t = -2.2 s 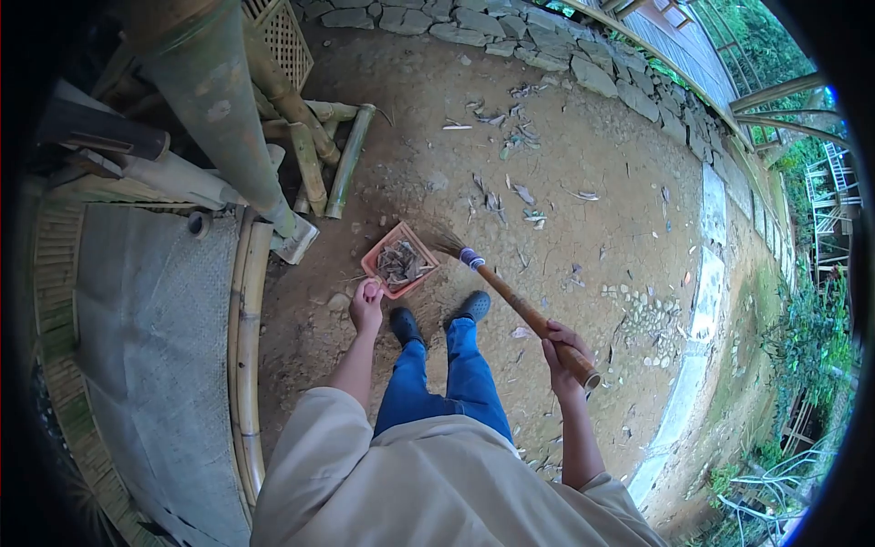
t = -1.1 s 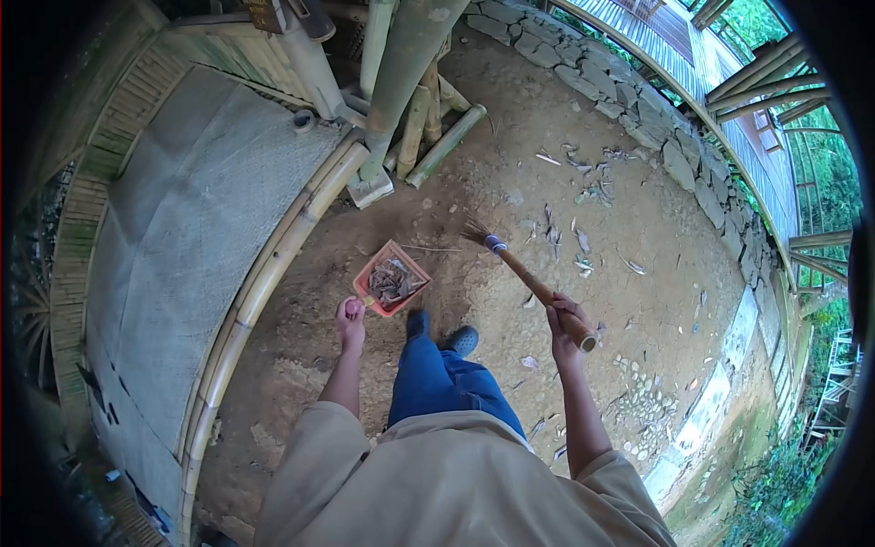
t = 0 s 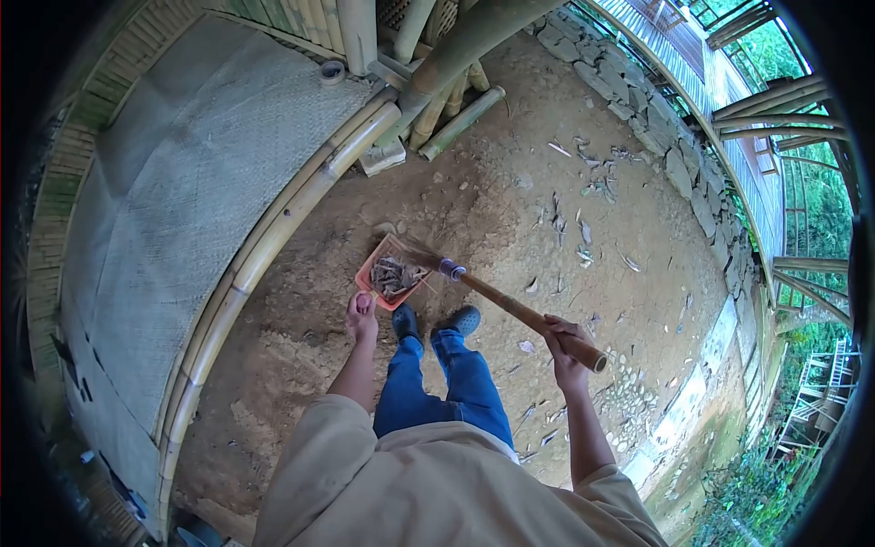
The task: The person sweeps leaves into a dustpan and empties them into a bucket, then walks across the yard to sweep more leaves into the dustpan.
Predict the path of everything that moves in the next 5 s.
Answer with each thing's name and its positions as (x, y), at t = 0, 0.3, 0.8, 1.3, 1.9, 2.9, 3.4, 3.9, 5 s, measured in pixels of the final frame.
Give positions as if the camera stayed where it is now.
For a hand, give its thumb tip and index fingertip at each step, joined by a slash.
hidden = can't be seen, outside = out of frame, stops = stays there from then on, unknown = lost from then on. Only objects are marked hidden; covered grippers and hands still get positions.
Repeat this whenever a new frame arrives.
bamboo-handled broom: (495, 297) (520, 294) (511, 273) (502, 307) (561, 309) (593, 324) (633, 352) (625, 361) (655, 361)
orange long-handled dustpan: (392, 273) (396, 270) (404, 267) (404, 266) (430, 258) (474, 256) (529, 271) (546, 285) (582, 287)
pile of dry leaves: (392, 275) (397, 272) (404, 268) (405, 267) (429, 260) (473, 259) (527, 274) (545, 287) (581, 289)
left hand: (373, 300)/(365, 293) (373, 299)/(366, 290) (379, 292)/(372, 281) (377, 289)/(370, 278) (396, 278)/(390, 266) (443, 270)/(439, 257) (500, 280)/(499, 266) (519, 296)/(520, 284) (559, 290)/(561, 278)
right hand: (547, 333)/(552, 328) (552, 336)/(558, 332) (527, 316)/(534, 314) (537, 349)/(544, 344) (583, 356)/(589, 354) (618, 378)/(624, 376) (634, 394)/(639, 393) (625, 396)/(630, 395) (648, 391)/(652, 392)

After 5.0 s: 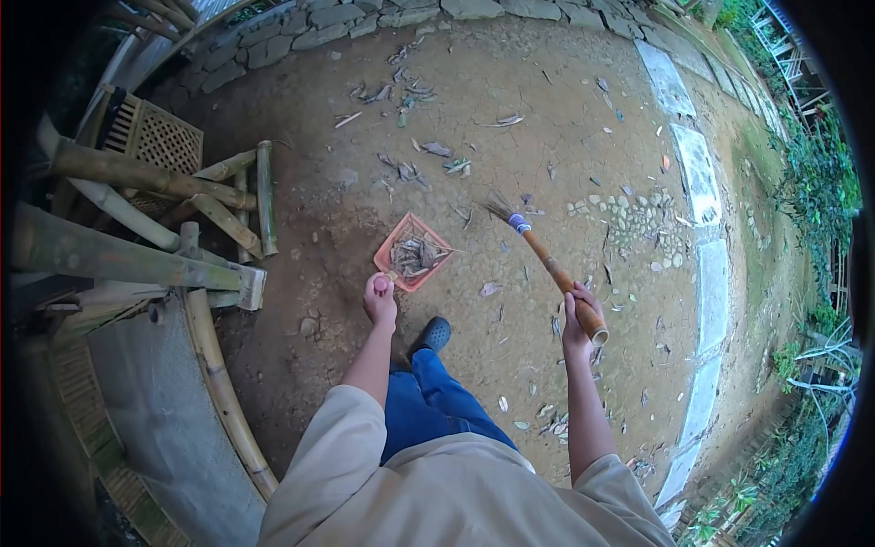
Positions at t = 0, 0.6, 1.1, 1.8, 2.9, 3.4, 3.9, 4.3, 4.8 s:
bamboo-handled broom: (544, 256) (533, 288) (550, 285) (509, 221) (411, 160) (414, 123) (367, 116) (325, 141) (355, 140)
orange long-handled dustpan: (413, 253) (411, 252) (405, 265) (357, 234) (336, 195) (333, 196) (319, 208) (304, 220) (312, 217)
pile of dry leaves: (413, 256) (412, 255) (408, 266) (359, 235) (335, 198) (334, 194) (320, 206) (305, 219) (313, 216)
left hand: (392, 284)/(382, 273) (388, 284)/(379, 275) (367, 286)/(357, 278) (319, 258)/(309, 250) (317, 225)/(308, 220) (311, 227)/(302, 225) (298, 246)/(289, 245) (293, 255)/(284, 254) (301, 255)/(292, 253)
right hand: (568, 296)/(573, 293) (586, 333)/(592, 329) (598, 331)/(603, 328) (562, 268)/(568, 266) (474, 169)/(478, 165) (479, 140)/(483, 134) (410, 126)/(411, 121) (359, 147)/(359, 140) (409, 145)/(411, 136)

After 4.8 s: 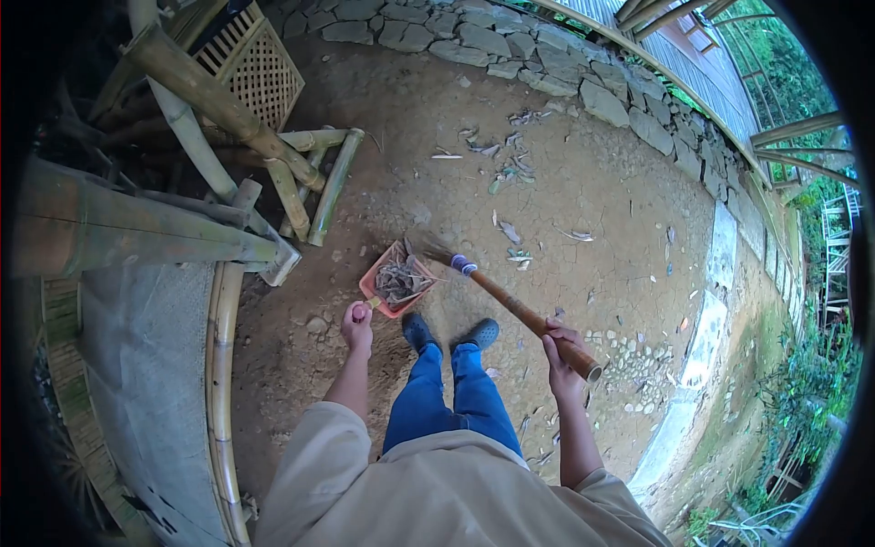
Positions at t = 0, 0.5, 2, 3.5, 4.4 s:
bamboo-handled broom: (503, 297) (541, 297) (486, 280) (505, 315) (575, 301)
orange long-handled dustpan: (396, 280) (412, 281) (408, 280) (410, 278) (422, 260)
pile of dry leaves: (398, 279) (414, 280) (411, 277) (411, 278) (423, 260)
left hand: (370, 310)/(362, 303) (386, 305)/(377, 297) (383, 311)/(374, 301) (385, 310)/(376, 300) (380, 277)/(368, 268)
right hand: (545, 338)/(551, 333) (562, 339)/(569, 338) (504, 322)/(511, 318) (541, 356)/(547, 353) (616, 350)/(622, 348)

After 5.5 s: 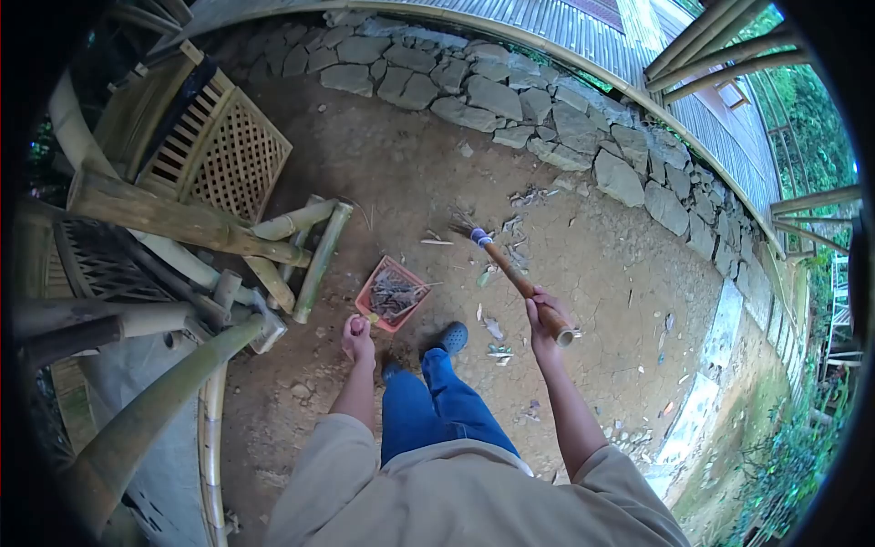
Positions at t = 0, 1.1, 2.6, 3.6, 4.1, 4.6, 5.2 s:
bamboo-handled broom: (507, 268) (474, 274) (354, 248) (393, 194) (370, 186) (385, 212) (379, 191)
orange long-handled dustpan: (391, 294) (373, 285) (314, 285) (330, 256) stops
pile of dry leaves: (392, 294) (373, 285) (314, 284) (330, 255) stops
left hand: (368, 321)/(357, 315) (339, 323)/(330, 317) (298, 313)/(290, 311) (312, 288)/(304, 286) stops
right hand: (528, 303)/(536, 299) (514, 307)/(520, 303) (395, 275)/(401, 271) (434, 212)/(438, 206) (396, 209)/(398, 203) (432, 225)/(437, 217) (416, 211)/(418, 207)

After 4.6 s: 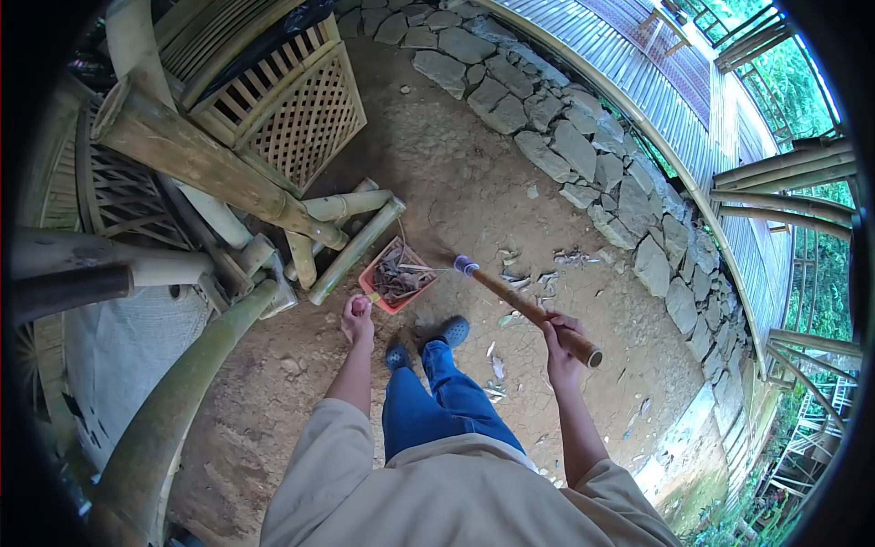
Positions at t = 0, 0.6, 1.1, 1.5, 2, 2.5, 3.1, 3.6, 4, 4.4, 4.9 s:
bamboo-handled broom: (503, 291) (500, 262) (470, 286) (515, 294) (541, 283) (510, 311) (549, 316) (509, 352) (538, 383) (595, 368) (602, 324)
orange long-handled dustpan: (396, 276) (398, 274) (395, 275) (400, 269) (420, 268) (423, 266) (419, 279) (418, 287) (428, 301) (466, 289) (502, 270)
pile of dry leaves: (396, 275) (399, 273) (396, 273) (402, 268) (423, 267) (424, 266) (419, 280) (417, 290) (425, 303) (464, 291) (499, 274)
left hand: (369, 304)/(361, 296) (367, 298)/(357, 291) (368, 302)/(359, 295) (378, 298)/(369, 289) (389, 292)/(381, 282) (391, 291)/(384, 280) (381, 302)/(376, 290) (382, 312)/(378, 300) (389, 315)/(384, 303) (427, 300)/(423, 288) (464, 284)/(461, 272)
right hand: (546, 325)/(553, 321) (530, 300)/(536, 299) (499, 310)/(503, 309) (563, 328)/(571, 326) (559, 327)/(566, 326) (544, 352)/(551, 350) (568, 357)/(576, 358) (525, 386)/(532, 386) (556, 423)/(564, 425) (606, 407)/(611, 409) (597, 365)/(603, 364)

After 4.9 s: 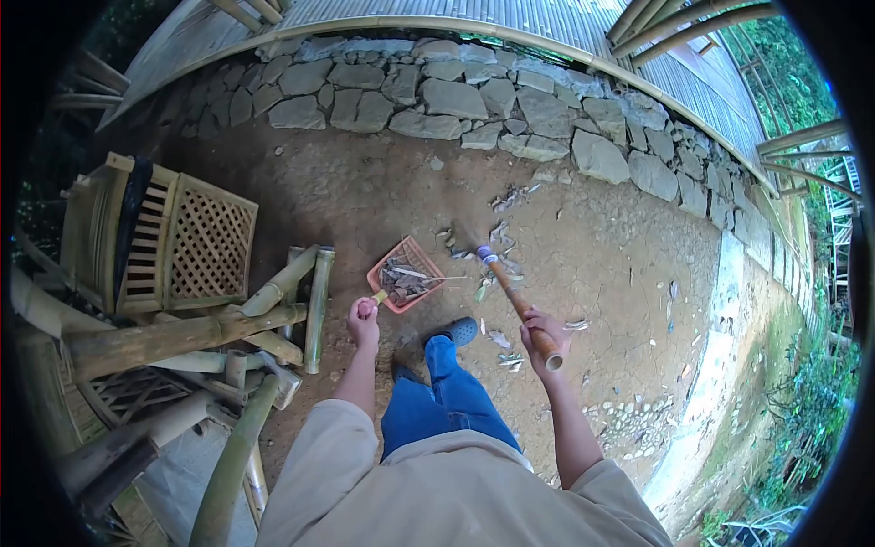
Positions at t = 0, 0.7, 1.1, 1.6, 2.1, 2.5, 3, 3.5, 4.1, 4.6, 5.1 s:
bamboo-handled broom: (505, 283) (557, 295) (569, 304) (494, 336) (489, 368) (511, 379) (467, 382) (492, 383) (482, 371) (488, 386) (519, 361)
orange long-handled dustpan: (405, 275) (416, 267) (431, 265) (422, 272) (406, 280) (407, 285) (410, 285) (409, 285) (410, 288) (412, 290) (414, 295)
pile of dry leaves: (403, 280) (416, 268) (431, 267) (423, 273) (406, 280) (407, 285) (411, 284) (410, 284) (411, 287) (414, 289) (415, 294)
left hand: (376, 309)/(367, 300) (380, 302)/(373, 290) (381, 296)/(377, 283) (380, 292)/(378, 279) (364, 297)/(362, 285) (368, 302)/(367, 288) (372, 302)/(370, 286) (370, 302)/(367, 287) (371, 306)/(367, 292) (369, 301)/(364, 289) (377, 308)/(374, 295)
right hand: (524, 327)/(529, 325) (582, 337)/(589, 335) (581, 352)/(589, 352) (500, 385)/(507, 385) (500, 425)/(508, 426) (510, 428)/(518, 432) (478, 428)/(486, 430) (499, 433)/(507, 436) (479, 408)/(485, 410) (501, 434)/(508, 436) (512, 407)/(521, 410)

